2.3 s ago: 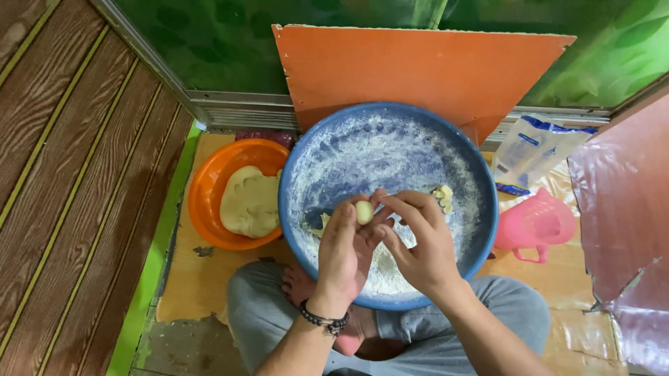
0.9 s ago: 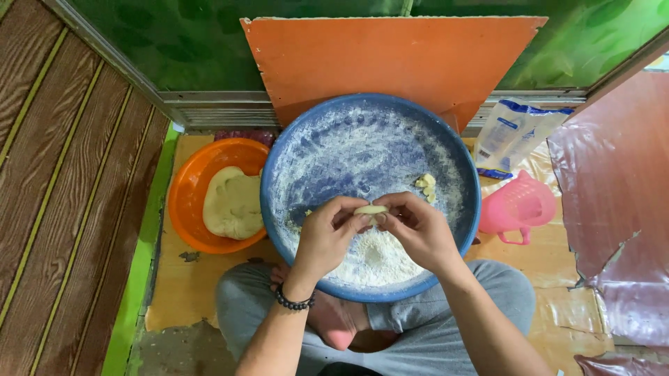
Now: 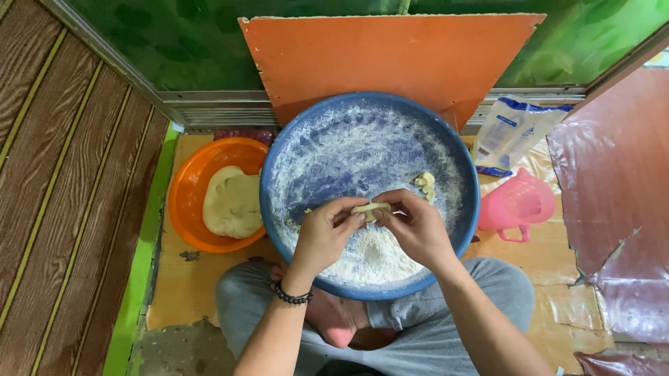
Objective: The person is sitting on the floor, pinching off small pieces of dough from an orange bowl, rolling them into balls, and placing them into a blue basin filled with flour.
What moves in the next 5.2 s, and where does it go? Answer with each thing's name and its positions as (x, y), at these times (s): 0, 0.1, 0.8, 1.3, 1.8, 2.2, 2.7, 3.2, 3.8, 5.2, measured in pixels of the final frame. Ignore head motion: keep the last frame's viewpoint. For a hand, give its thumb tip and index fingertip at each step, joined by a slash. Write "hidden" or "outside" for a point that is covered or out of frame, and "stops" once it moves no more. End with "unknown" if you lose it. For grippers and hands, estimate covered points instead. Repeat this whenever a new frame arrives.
small piece of pale dough: (370, 210) (369, 210) (369, 214) (368, 214) (370, 220) (372, 215) (381, 214) stops
left hand: (362, 215)/(367, 201) (359, 214)/(363, 200) (354, 215)/(363, 201) (357, 214)/(365, 203) (353, 213)/(364, 208) (378, 223)/(378, 218) (379, 231)/(383, 222) (382, 226)/(390, 223) (382, 234)/(390, 221) (380, 233)/(383, 219)
right hand: (378, 212)/(376, 199) (382, 209)/(376, 200) (386, 213)/(378, 201) (382, 212)/(378, 202) (393, 214)/(382, 204) (385, 220)/(374, 197) (380, 207)/(377, 199) (379, 204)/(375, 199) (388, 190)/(387, 188) (386, 204)/(383, 190)

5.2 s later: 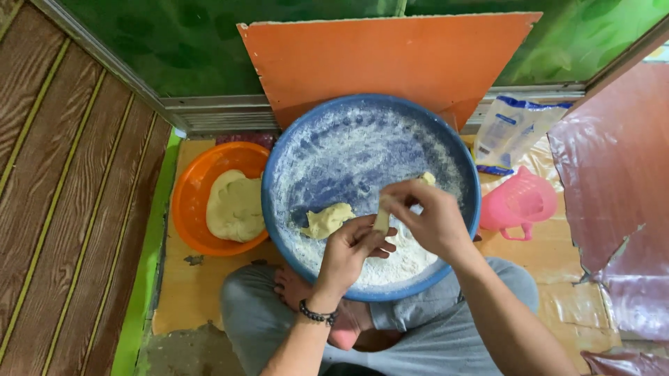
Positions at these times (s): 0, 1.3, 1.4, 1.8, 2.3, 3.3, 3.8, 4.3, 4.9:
small piece of pale dough: (383, 216) (371, 217) (371, 216) (379, 214) (369, 212) (364, 217) (365, 217) (376, 214) (364, 210)
left hand: (381, 234)/(384, 220) (372, 228)/(371, 218) (369, 227)/(372, 220) (374, 235)/(375, 228) (350, 218)/(364, 211) (374, 218)/(366, 209) (371, 223)/(361, 214) (369, 228)/(372, 220) (367, 220)/(360, 203)
right hand: (386, 205)/(383, 192) (380, 210)/(376, 200) (376, 213)/(373, 202) (387, 198)/(387, 190) (368, 220)/(365, 204) (369, 217)/(372, 207) (371, 218)/(369, 207) (383, 207)/(379, 199) (370, 218)/(369, 192)

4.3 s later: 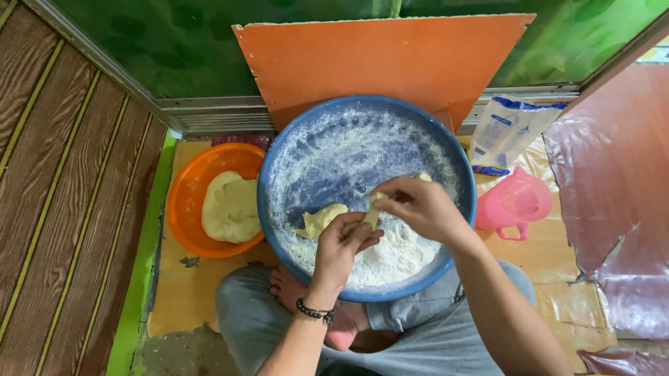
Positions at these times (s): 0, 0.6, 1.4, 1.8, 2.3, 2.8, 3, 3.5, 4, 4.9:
small piece of pale dough: (373, 212) (361, 208) (361, 212) (364, 210) (367, 182) (330, 217) hidden hidden hidden hidden
left hand: (366, 226)/(369, 218) (364, 219)/(357, 201) (368, 226)/(359, 197) (354, 216)/(349, 199) (366, 208)/(359, 181) (321, 192)/(332, 178) (365, 231)/(389, 200) (365, 236)/(372, 199) (325, 207)/(361, 183) (333, 220)/(359, 195)
right hand: (380, 205)/(376, 197) (367, 216)/(366, 191) (369, 213)/(371, 201) (379, 215)/(374, 206) (367, 200)/(374, 178) (370, 242)/(357, 219) (353, 239)/(343, 185) (350, 244)/(351, 186) (344, 264)/(349, 212) (345, 232)/(356, 178)

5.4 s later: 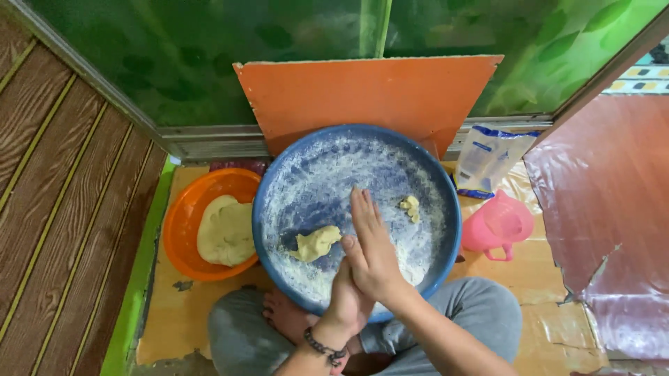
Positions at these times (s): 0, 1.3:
left hand: (348, 250)/(377, 238) (338, 221)/(352, 204)
right hand: (343, 237)/(351, 194) (357, 244)/(360, 217)

